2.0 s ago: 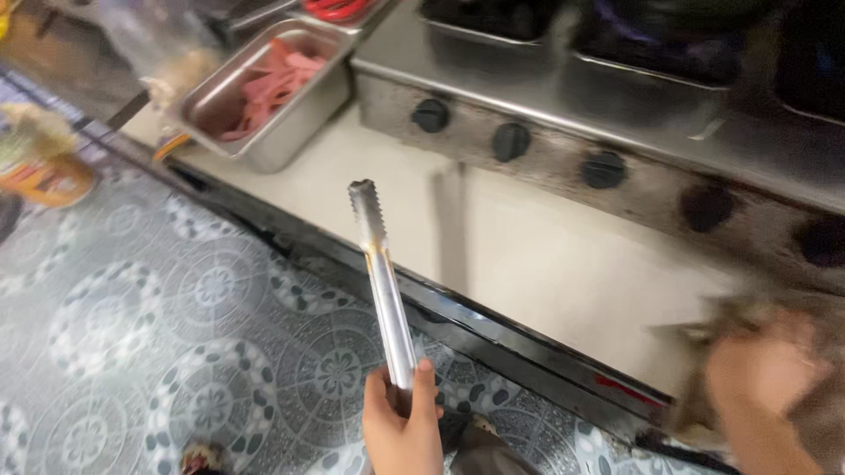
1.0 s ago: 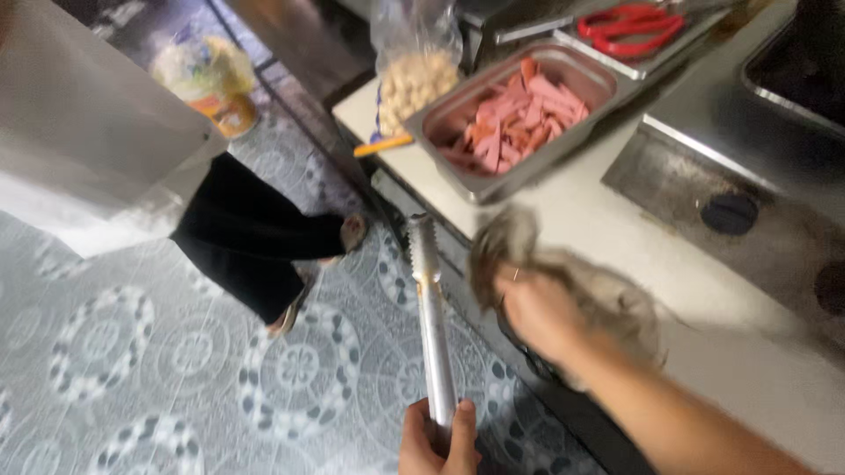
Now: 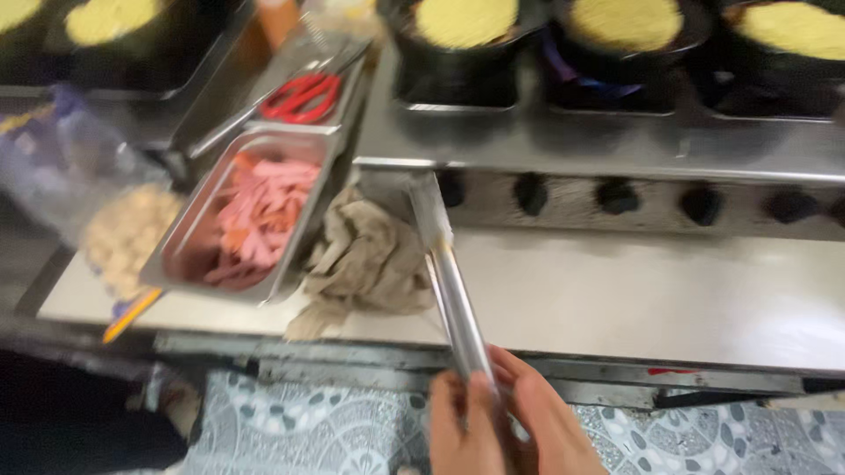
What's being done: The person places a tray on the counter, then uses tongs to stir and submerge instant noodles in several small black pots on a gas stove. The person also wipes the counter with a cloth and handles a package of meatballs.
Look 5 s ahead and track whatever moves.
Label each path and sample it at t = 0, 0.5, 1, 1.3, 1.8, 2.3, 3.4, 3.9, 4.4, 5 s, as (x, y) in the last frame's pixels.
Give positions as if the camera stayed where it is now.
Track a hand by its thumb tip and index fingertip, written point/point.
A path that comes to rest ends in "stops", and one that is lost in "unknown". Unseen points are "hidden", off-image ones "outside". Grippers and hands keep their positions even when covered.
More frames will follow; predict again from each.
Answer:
metal tongs: (462, 323) (606, 299) (755, 299) outside outside outside outside outside (840, 125) (839, 126)
left hand: (475, 383)/(476, 380) (614, 368)/(617, 357) (575, 358)/(603, 376) (443, 323)/(433, 331) unknown
right hand: (527, 355)/(484, 356) (637, 395)/(623, 372) (765, 368)/(747, 361) outside outside outside outside outside outside outside

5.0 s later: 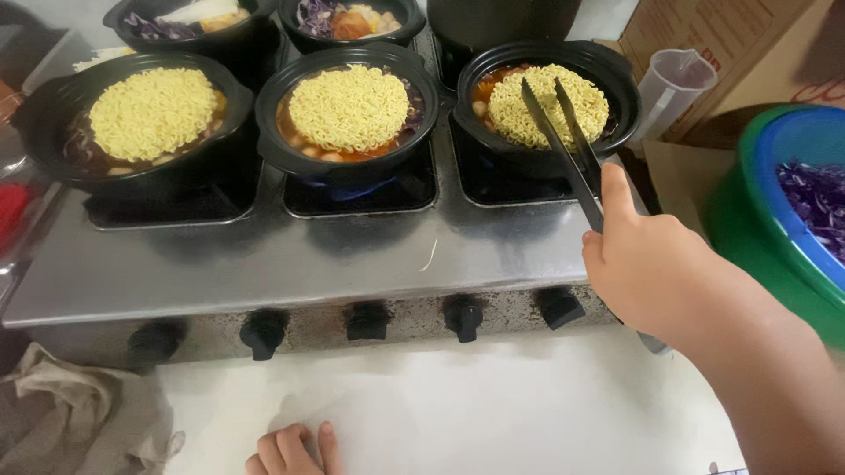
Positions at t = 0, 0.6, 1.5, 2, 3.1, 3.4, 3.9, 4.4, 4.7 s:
left hand: (324, 424)/(301, 439) (327, 426)/(302, 433) (325, 422)/(304, 433) (326, 420)/(306, 429) (333, 417)/(311, 422) stops
right hand: (624, 267)/(624, 245) (631, 271)/(626, 251) (591, 252)/(617, 188) (586, 241)/(620, 172) (580, 251)/(603, 185) (579, 254)/(602, 187) (580, 256)/(609, 191) stops

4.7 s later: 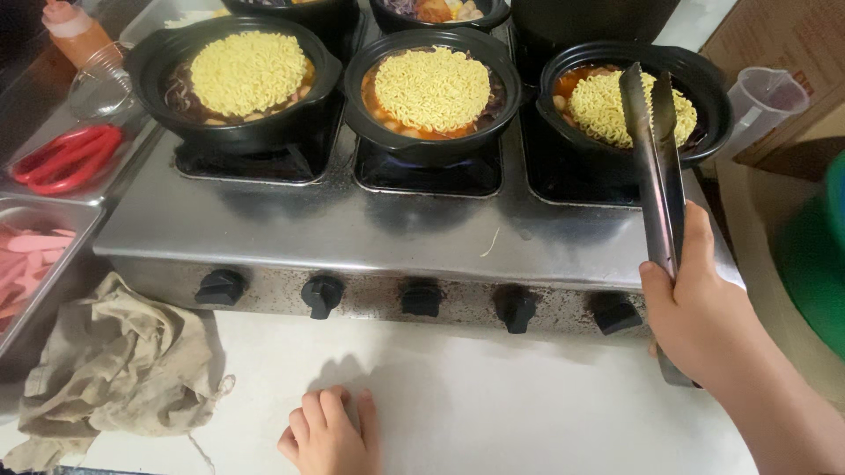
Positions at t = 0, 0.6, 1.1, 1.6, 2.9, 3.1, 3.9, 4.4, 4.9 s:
metal tongs: (663, 222) (662, 224) (672, 218) (671, 234) (638, 251) (627, 251) (626, 232) (549, 271) (524, 279)
left hand: (364, 395)/(342, 395) (363, 396)/(341, 397) (361, 398)/(339, 401) (360, 398)/(339, 401) (362, 396)/(342, 398) (362, 396)/(341, 398) (378, 348)/(335, 324) (444, 323)/(400, 276) (445, 341)/(398, 268)
right hand: (649, 274)/(691, 212) (647, 274)/(688, 214) (664, 264)/(701, 239) (647, 288)/(658, 296) (614, 301)/(624, 303) (606, 300)/(615, 301) (581, 312)/(599, 301) (529, 345)/(549, 321) (517, 346)/(538, 316)

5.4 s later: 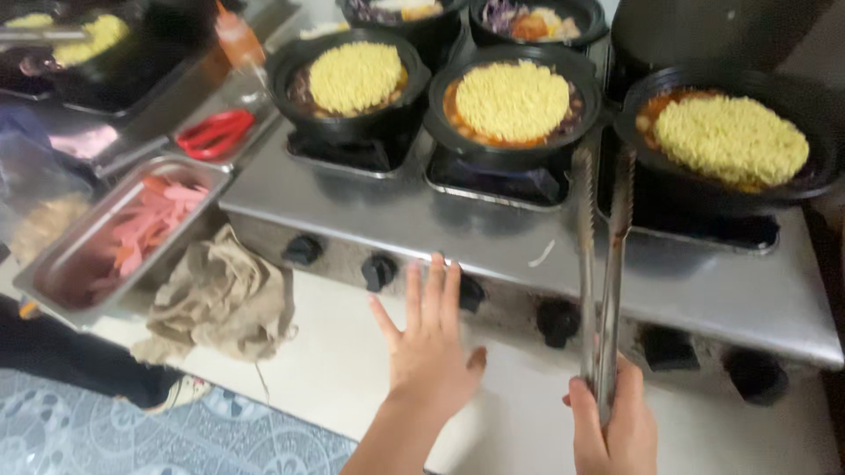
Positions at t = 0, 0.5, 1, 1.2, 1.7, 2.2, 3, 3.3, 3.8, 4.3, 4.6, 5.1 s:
metal tongs: (601, 301) (586, 350) (580, 325) (539, 327) (520, 365) (508, 381) (472, 360) (478, 361) (511, 314) (541, 189) stops
left hand: (482, 356)/(445, 267) (451, 422)/(394, 354) (406, 356)/(345, 269) (368, 345)/(315, 248) (350, 402)/(325, 288) (345, 431)/(330, 314) (334, 413)/(306, 293) (333, 405)/(301, 280) (351, 412)/(331, 285) (400, 374)/(372, 256) (436, 356)/(403, 246) (449, 356)/(411, 248)
right hand: (581, 386)/(600, 351) (568, 431)/(584, 409) (535, 399)/(550, 394) (510, 386)/(517, 388) (486, 419)/(571, 363) (477, 439)/(558, 376) (447, 413)/(507, 338) (453, 415)/(519, 345) (482, 344)/(548, 283) (535, 215)/(576, 159) (523, 211)/(559, 178) (532, 211)/(561, 179)

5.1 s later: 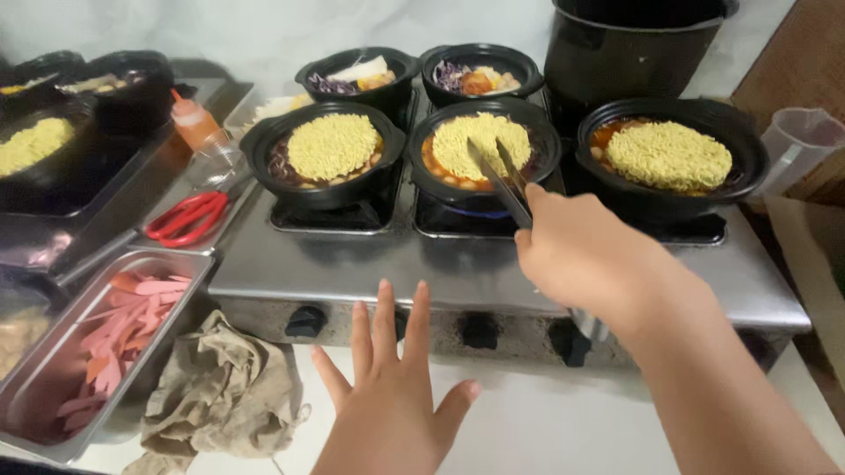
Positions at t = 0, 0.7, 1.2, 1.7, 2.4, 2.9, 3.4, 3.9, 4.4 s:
metal tongs: (526, 218) (534, 200) (525, 205) (636, 194) (740, 222) (732, 227) (738, 235) (741, 238) (481, 234)
left hand: (474, 387)/(414, 290) (491, 392)/(428, 296) (509, 386)/(445, 290) (562, 394)/(502, 291) (652, 419)/(575, 311) (639, 416)/(561, 317) (611, 419)/(541, 313) (540, 436)/(477, 333) (422, 395)/(375, 299)
right hand: (524, 235)/(538, 204) (534, 213)/(540, 170) (534, 222)/(538, 176) (628, 215)/(634, 164) (747, 241)/(747, 190) (744, 245)/(744, 195) (739, 248)/(745, 199) (722, 251)/(749, 197) (476, 272)/(501, 200)

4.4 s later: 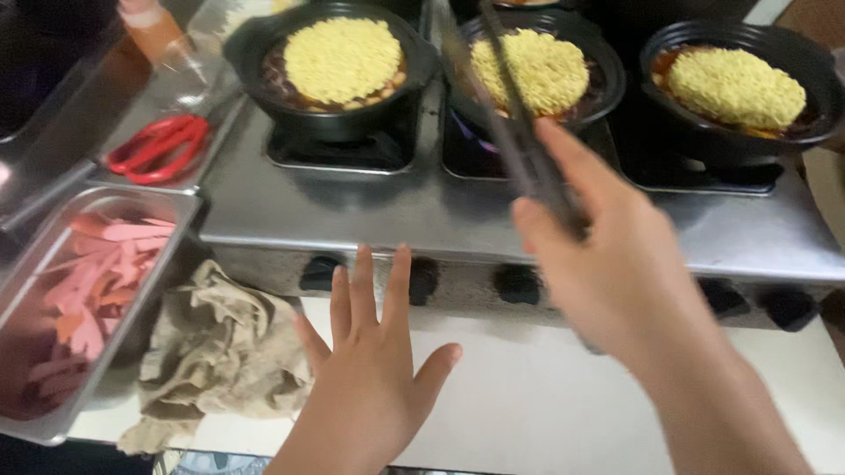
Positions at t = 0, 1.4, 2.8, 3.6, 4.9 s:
metal tongs: (536, 172) (363, 115) (386, 118) (385, 133) (394, 122)
left hand: (453, 350)/(398, 245) (347, 336)/(304, 222) (343, 339)/(303, 224) (347, 336)/(305, 219) (352, 329)/(309, 208)
right hand: (532, 217)/(560, 130) (360, 138)/(378, 87) (380, 139)/(408, 86) (381, 158)/(406, 101) (387, 151)/(412, 108)

